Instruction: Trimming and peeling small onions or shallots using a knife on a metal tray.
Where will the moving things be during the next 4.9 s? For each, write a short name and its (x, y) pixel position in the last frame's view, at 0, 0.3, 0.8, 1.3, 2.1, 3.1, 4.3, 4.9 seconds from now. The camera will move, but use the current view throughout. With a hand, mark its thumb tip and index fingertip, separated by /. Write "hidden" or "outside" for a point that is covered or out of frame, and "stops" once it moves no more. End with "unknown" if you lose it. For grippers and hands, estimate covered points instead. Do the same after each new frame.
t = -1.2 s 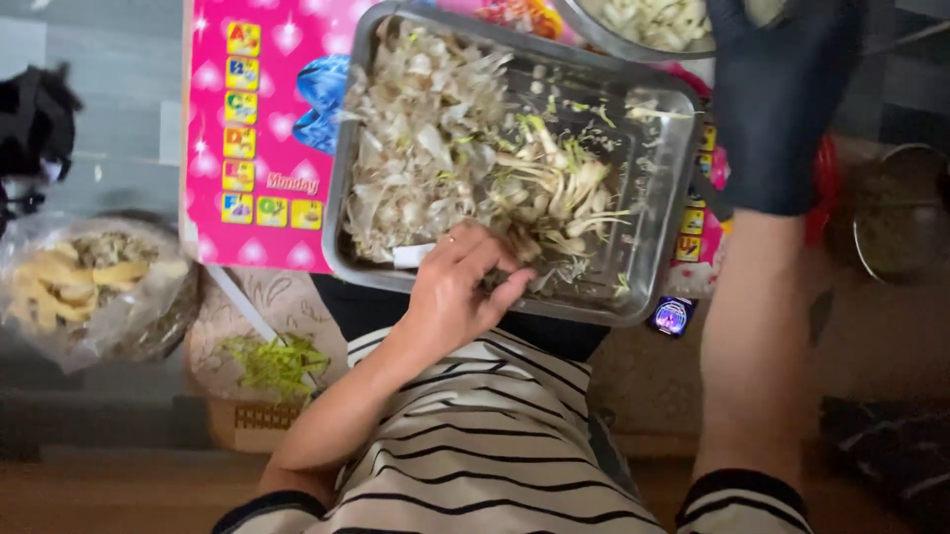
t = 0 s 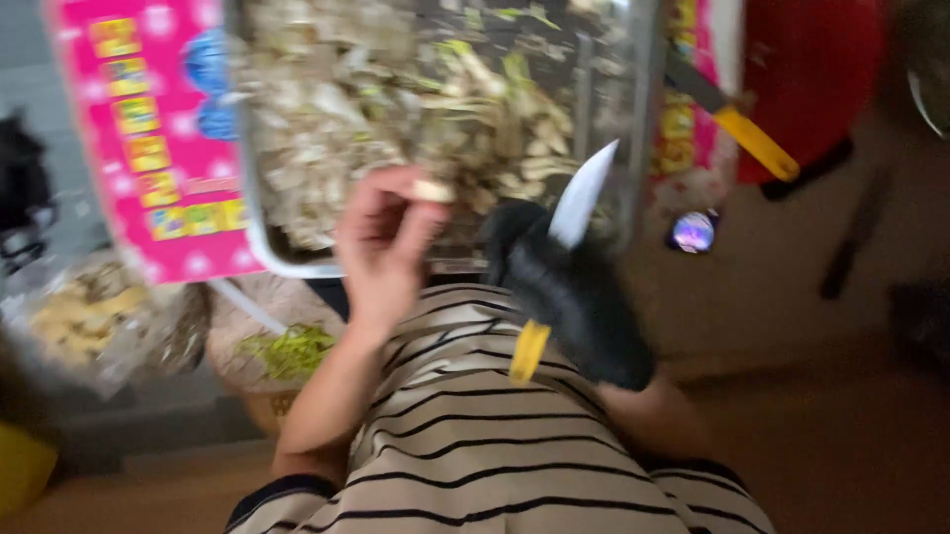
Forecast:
yellow-handled pointed paring knife: (561, 260) (469, 375) (475, 271) (489, 248) (476, 261) (468, 220) (472, 276) (462, 251)
small white shallot with green sprout: (432, 191) (424, 179) (463, 213) (472, 221) (463, 239) (470, 235) (452, 245) (457, 231)
left hand: (451, 202)/(438, 178) (411, 190)/(434, 156) (441, 210)/(465, 190) (449, 224)/(466, 198) (462, 256)/(458, 230) (473, 232)/(466, 238) (459, 267)/(446, 274) (471, 256)/(455, 263)
right hand: (511, 251)/(504, 245) (471, 383)/(439, 405) (500, 299)/(509, 213) (504, 275)/(491, 211) (494, 282)/(483, 235) (494, 256)/(491, 218) (492, 309)/(481, 262) (482, 282)/(477, 239)

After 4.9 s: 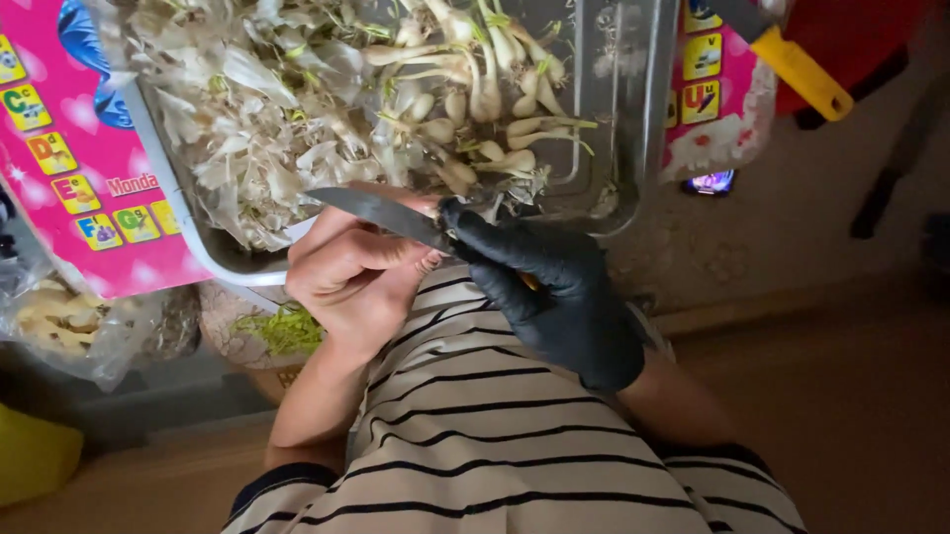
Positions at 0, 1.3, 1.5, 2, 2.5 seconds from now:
yellow-handled pointed paring knife: (438, 237) (465, 149) (495, 164) (541, 194) (574, 184)
small white shallot with green sprout: (430, 212) (439, 237) (431, 217) (452, 227) (489, 214)
left hand: (450, 240)/(432, 251) (454, 251)/(428, 254) (448, 231)/(417, 230) (465, 233)/(425, 212) (451, 240)/(420, 196)
right hand: (466, 271)/(454, 223) (503, 214)/(498, 185) (523, 208)/(519, 150) (492, 234)/(489, 206) (513, 225)/(514, 201)

